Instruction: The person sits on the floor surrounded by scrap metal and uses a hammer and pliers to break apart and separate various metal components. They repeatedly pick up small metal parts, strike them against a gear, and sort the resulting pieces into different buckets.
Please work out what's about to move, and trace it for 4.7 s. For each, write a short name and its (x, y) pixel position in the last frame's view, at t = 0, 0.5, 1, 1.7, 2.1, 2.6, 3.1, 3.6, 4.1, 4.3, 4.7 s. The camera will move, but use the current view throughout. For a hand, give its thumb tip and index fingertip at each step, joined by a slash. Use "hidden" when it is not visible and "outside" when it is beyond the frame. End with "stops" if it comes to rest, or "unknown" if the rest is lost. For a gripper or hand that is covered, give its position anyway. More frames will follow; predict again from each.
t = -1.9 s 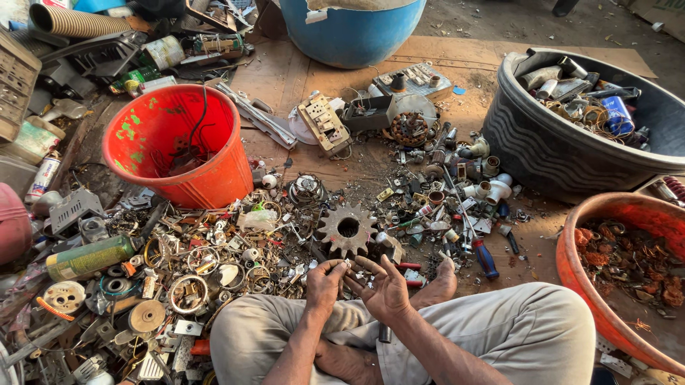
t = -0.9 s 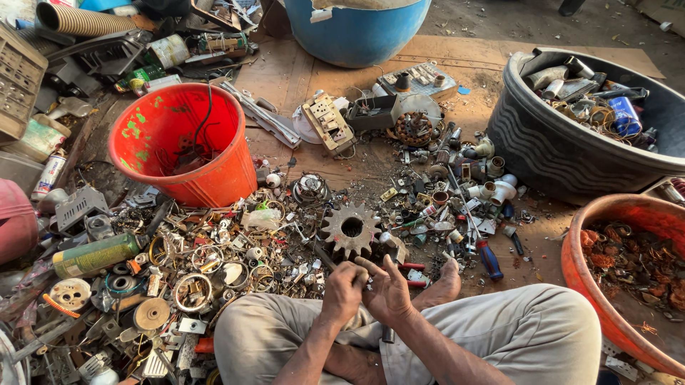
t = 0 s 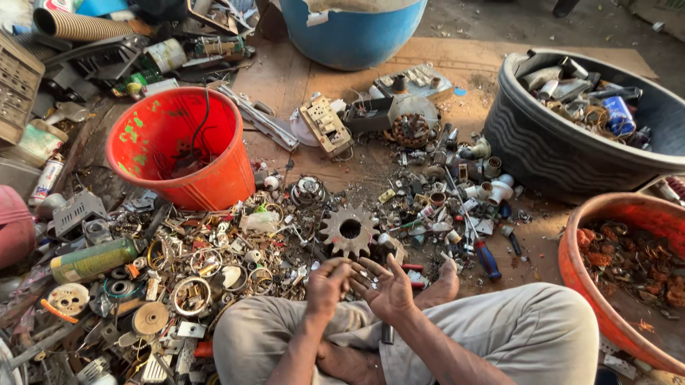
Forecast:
ball-peen hammer: (393, 256) (393, 256) (393, 256) (393, 256) (386, 273) (387, 255) (351, 240) (347, 239) (350, 245) (350, 238) (345, 243)
small metal scrap component: (348, 267) (335, 265) (338, 259) (351, 256) (343, 242) (310, 235) (302, 239) stops
left hand: (346, 268)/(351, 265) (329, 254)/(333, 256) (332, 255)/(336, 251) (346, 250)/(349, 254) (343, 242)/(340, 241) (316, 232)/(315, 230) (306, 236)/(304, 236) (307, 234)/(308, 235) (309, 239)/(311, 241) (307, 235)/(306, 236) (305, 233)/(306, 235)
right hand: (392, 257)/(363, 261) (331, 231)/(333, 211) (342, 260)/(344, 248) (369, 257)/(371, 244) (386, 282)/(401, 270) (385, 271)/(387, 270) (365, 264)/(374, 256) (362, 255)/(371, 258) (367, 261)/(374, 257) (366, 251)/(371, 252) (363, 258)/(374, 256)

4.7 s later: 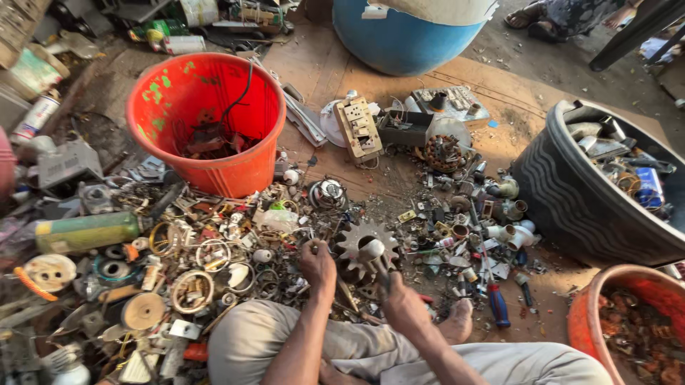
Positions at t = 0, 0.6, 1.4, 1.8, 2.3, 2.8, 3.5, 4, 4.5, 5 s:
ball-peen hammer: (381, 272) (380, 274) (410, 293) (412, 293) (392, 279) (399, 274) (391, 274) (392, 271) (396, 274) (396, 276)
small metal scrap component: (315, 246) (315, 245) (357, 258) (351, 261) stops
left hand: (321, 241)/(320, 242) (322, 244)/(321, 244) (361, 263)/(358, 259) (348, 261)/(346, 259) stops
right hand: (383, 283)/(393, 282) (382, 286)/(393, 284) (393, 293)/(396, 302) (393, 294)/(397, 298) (380, 291)/(388, 285) (387, 289)/(394, 282) (384, 283)/(393, 275) stops

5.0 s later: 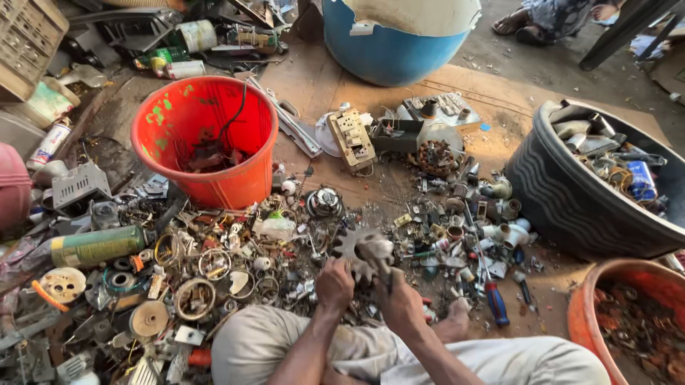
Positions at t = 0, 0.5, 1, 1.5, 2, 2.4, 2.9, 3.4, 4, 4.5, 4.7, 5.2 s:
ball-peen hammer: (383, 272) (373, 274) (391, 290) (397, 298) (405, 296) stops
small metal scrap component: (347, 263) (346, 261) (348, 261) (346, 259) (348, 261) (349, 262) (367, 286) (344, 263) (318, 257) (361, 277) (360, 273) (367, 275)
left hand: (347, 264)/(347, 263) (342, 263)/(343, 257) (347, 260)/(346, 259) (343, 256)/(342, 256) (341, 253)/(339, 252) (344, 253)/(343, 253) (366, 287)/(365, 283) (343, 269)/(346, 264) (322, 257)/(320, 254) (351, 270)/(359, 259) (355, 269)/(364, 261) (364, 268)/(371, 271)
right hand: (378, 279)/(389, 275) (374, 286)/(385, 284) (387, 286)/(386, 297) (387, 302)/(405, 292) (353, 263)/(356, 257) (357, 267)/(358, 264) (382, 282)/(369, 277) (518, 297)/(514, 291) (431, 311)/(437, 292) (373, 287)/(375, 274) (366, 280)/(366, 269) (374, 276)/(376, 271)

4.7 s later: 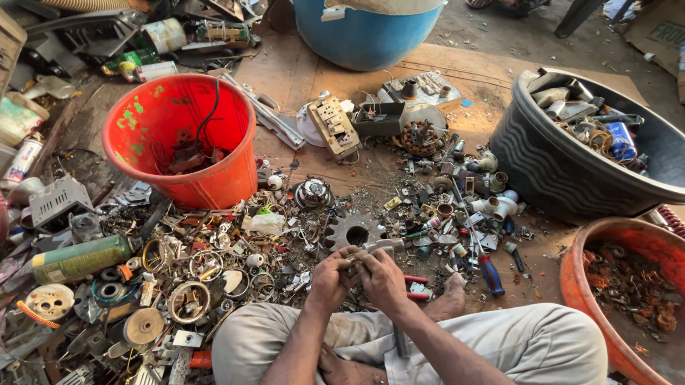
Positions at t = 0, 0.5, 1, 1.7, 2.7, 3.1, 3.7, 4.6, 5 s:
ball-peen hammer: (389, 252) (389, 252) (390, 285) (370, 255) (417, 251) (382, 258) (384, 267) (373, 258) (368, 256)
small metal scrap component: (352, 261) (359, 262) (339, 252) (341, 251) (339, 255) (338, 251) stops
left hand: (347, 258)/(355, 249) (355, 256)/(363, 257) (340, 250)/(338, 250) (339, 251)/(338, 253) (340, 252)/(337, 256) (336, 250)/(337, 255) (343, 251)/(344, 249) stops
right hand: (358, 267)/(357, 256) (366, 262)/(367, 257) (387, 269)/(393, 266) (370, 266)/(375, 255) (397, 263)/(399, 257) (383, 269)/(386, 261) (380, 274)/(386, 265) (373, 272)/(383, 257) (372, 271)/(382, 256)

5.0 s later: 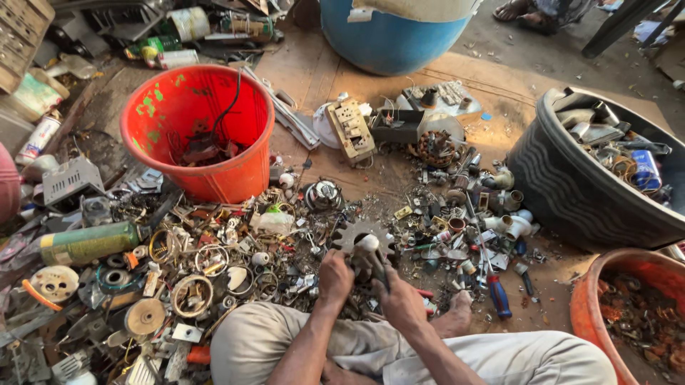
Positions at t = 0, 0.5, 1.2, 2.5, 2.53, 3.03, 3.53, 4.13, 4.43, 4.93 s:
ball-peen hammer: (377, 266) (381, 270) (380, 266) (395, 290) (395, 290) (407, 296) stops
small metal scrap component: (348, 256) (349, 257) (350, 257) (344, 254) (344, 254) (348, 255) (346, 254) (364, 276) (376, 286) (379, 300)
left hand: (345, 261)/(347, 255) (342, 256)/(345, 260) (346, 255)/(346, 257) (345, 251)/(343, 251) (345, 250)/(342, 250) (341, 249)/(341, 249) (351, 251)/(352, 253) (367, 279)/(370, 280) (371, 288)/(374, 287) (377, 300)/(381, 302)
right hand: (378, 281)/(389, 266) (377, 283)/(388, 268) (380, 279)/(391, 258) (386, 281)/(386, 288) (386, 283)/(390, 285) (354, 259)/(354, 253) (476, 270)/(469, 274) (421, 291)/(419, 282) (384, 285)/(378, 284) (386, 301)/(386, 298)

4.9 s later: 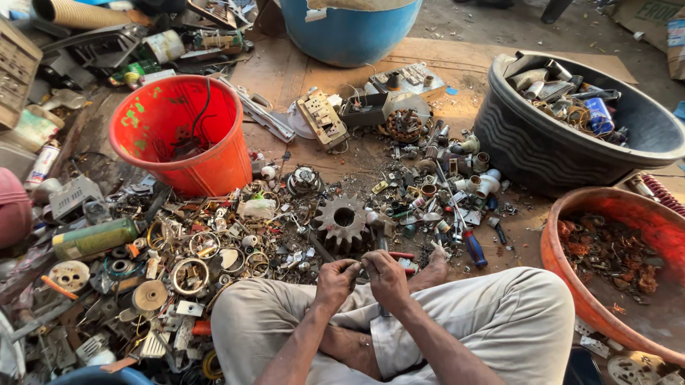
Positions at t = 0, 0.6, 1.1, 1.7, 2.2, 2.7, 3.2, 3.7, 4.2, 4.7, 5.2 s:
ball-peen hammer: (380, 242) (380, 242) (380, 242) (380, 242) (380, 242) (380, 242) (380, 242) (380, 242) (387, 257) (386, 249) (356, 231)
small metal scrap component: (361, 264) (352, 271) (361, 273) (319, 262) (324, 270) (334, 272) (268, 158) (363, 258) (334, 234) (333, 232) (304, 227)
left hand: (359, 266)/(364, 267) (358, 271)/(357, 267) (358, 274)/(359, 268) (320, 256)/(324, 256) (314, 251)/(325, 252) (325, 257)/(331, 258) (254, 151)/(265, 151) (361, 260)/(361, 255) (339, 236)/(336, 235) (333, 232)/(332, 229) (306, 223)/(310, 226)
right hand: (366, 263)/(366, 261) (381, 253)/(375, 253) (364, 271)/(359, 277) (421, 246)/(416, 247) (517, 250)/(517, 250) (339, 272)/(339, 268) (367, 273)/(367, 268) (370, 258)/(366, 254) (388, 248)/(393, 240) (385, 250)/(382, 256) (361, 251)/(369, 231)

